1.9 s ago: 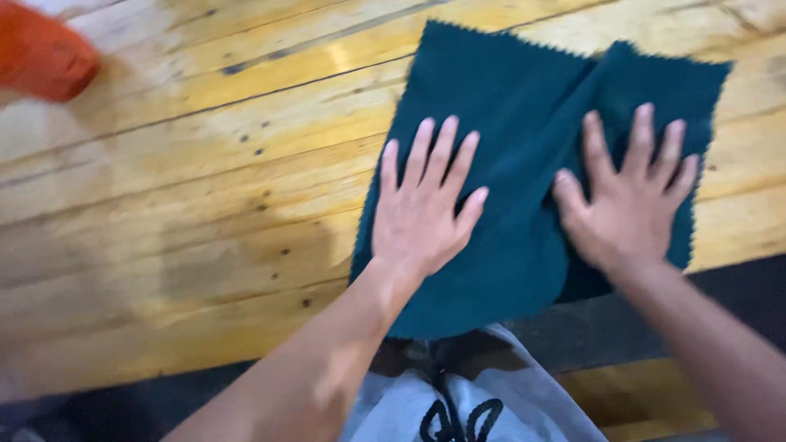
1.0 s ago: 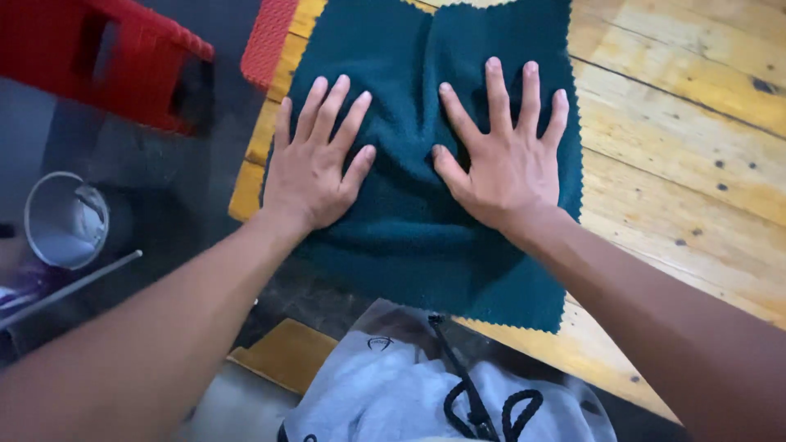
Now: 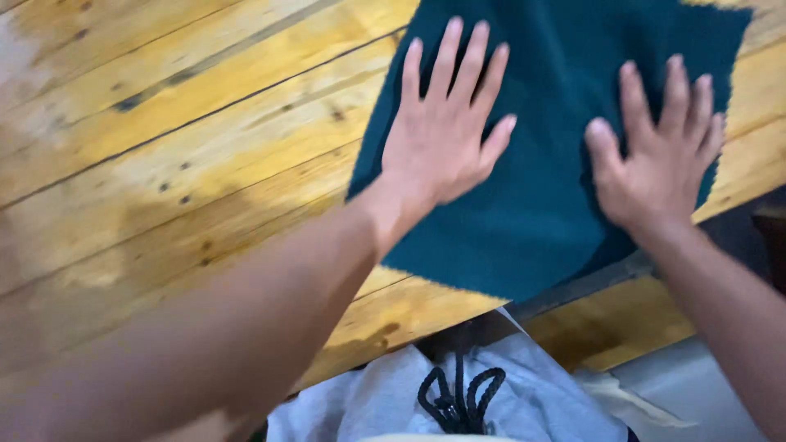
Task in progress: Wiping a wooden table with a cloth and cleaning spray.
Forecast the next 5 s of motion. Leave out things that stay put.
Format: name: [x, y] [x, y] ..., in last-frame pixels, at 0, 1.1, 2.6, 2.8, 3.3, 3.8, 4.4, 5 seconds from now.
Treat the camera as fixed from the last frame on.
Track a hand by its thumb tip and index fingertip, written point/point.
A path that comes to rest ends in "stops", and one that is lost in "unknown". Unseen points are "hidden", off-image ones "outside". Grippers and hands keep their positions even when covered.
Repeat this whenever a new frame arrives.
dark teal cloth with zigzag edges: [550, 129] [483, 164] [211, 330] [365, 270] [499, 97] [520, 97] [200, 288] outside
left hand: [506, 123]/[498, 49] [439, 175]/[424, 103] [207, 357]/[145, 316] [339, 296]/[305, 232] [449, 67]/outside [464, 66]/outside [179, 312]/[121, 265] outside
right hand: [586, 134]/[620, 72] [504, 149]/[535, 92] [226, 333]/[195, 282] [403, 269]/[397, 208] [542, 90]/[576, 22] [572, 76]/[610, 4] [216, 285]/[197, 220] outside

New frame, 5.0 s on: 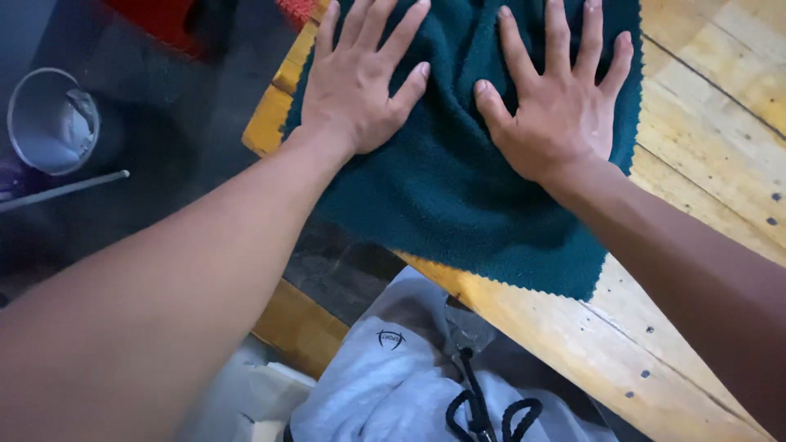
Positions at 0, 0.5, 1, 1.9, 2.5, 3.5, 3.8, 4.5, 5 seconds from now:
dark teal cloth with zigzag edges: [464, 110] [562, 249] outside outside [736, 355] [598, 286] [760, 395] outside outside
left hand: [422, 69]/outside [517, 264]/[514, 197] outside outside [697, 364]/[743, 312] [556, 284]/[577, 222] [708, 395]/[759, 354] outside outside
right hand: [481, 87]/[502, 11] [571, 268]/[597, 210] outside outside [720, 380]/[769, 347] [609, 288]/[649, 243] [754, 419]/outside outside outside

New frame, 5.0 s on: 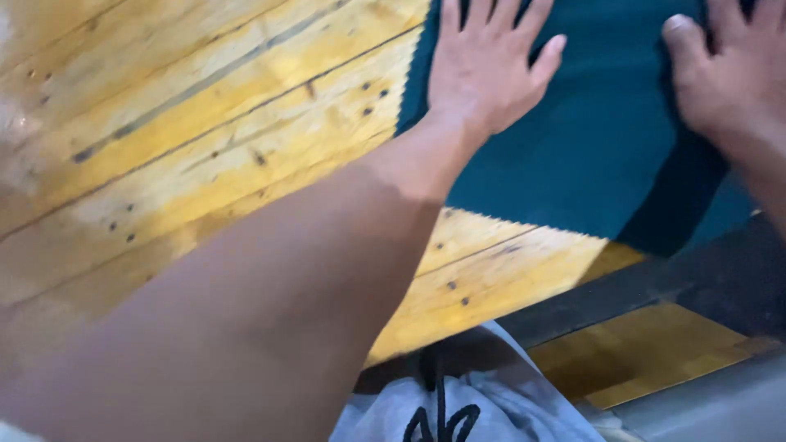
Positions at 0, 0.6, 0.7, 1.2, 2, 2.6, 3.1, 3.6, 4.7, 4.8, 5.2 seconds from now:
dark teal cloth with zigzag edges: [602, 86] [345, 278] [256, 317] outside [134, 402] [564, 166] [621, 121] [389, 330] [98, 407] [201, 386] [507, 293]
left hand: [555, 44]/outside [317, 333]/[283, 277] [242, 368]/[192, 321] outside [155, 421]/[83, 384] [523, 170]/[533, 95] [572, 89]/[576, 20] [343, 390]/[323, 328] outside/[50, 407] [219, 440]/[166, 387] [460, 350]/[460, 277]
right hand: [671, 34]/outside [382, 272]/[372, 203] [287, 316]/[256, 253] outside [139, 409]/[81, 369] [617, 160]/[671, 96] [705, 74]/[753, 20] [423, 350]/[424, 280] [94, 404]/[43, 351] [219, 385]/[190, 328] [565, 304]/[610, 244]

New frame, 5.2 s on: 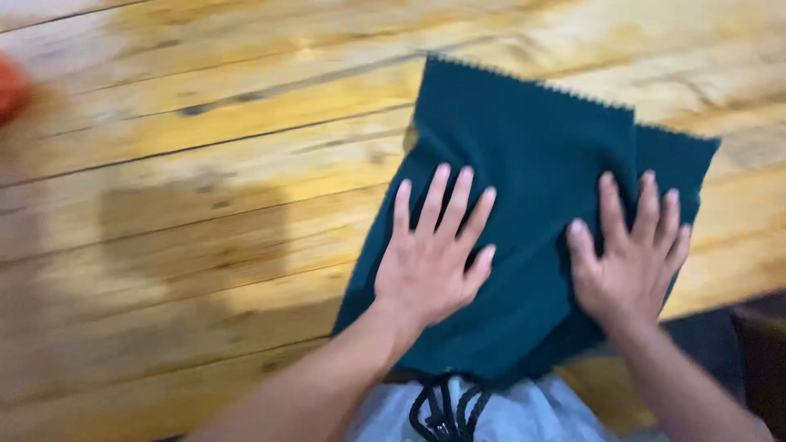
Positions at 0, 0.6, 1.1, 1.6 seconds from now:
dark teal cloth with zigzag edges: [526, 215] [639, 129] [371, 210] [438, 275]
left hand: [490, 255]/[491, 191] [603, 125]/[601, 60] [326, 232]/[291, 171] [390, 313]/[355, 256]
right hand: [572, 229]/[606, 179] [686, 111]/[723, 58] [379, 191]/[374, 130] [473, 277]/[482, 218]

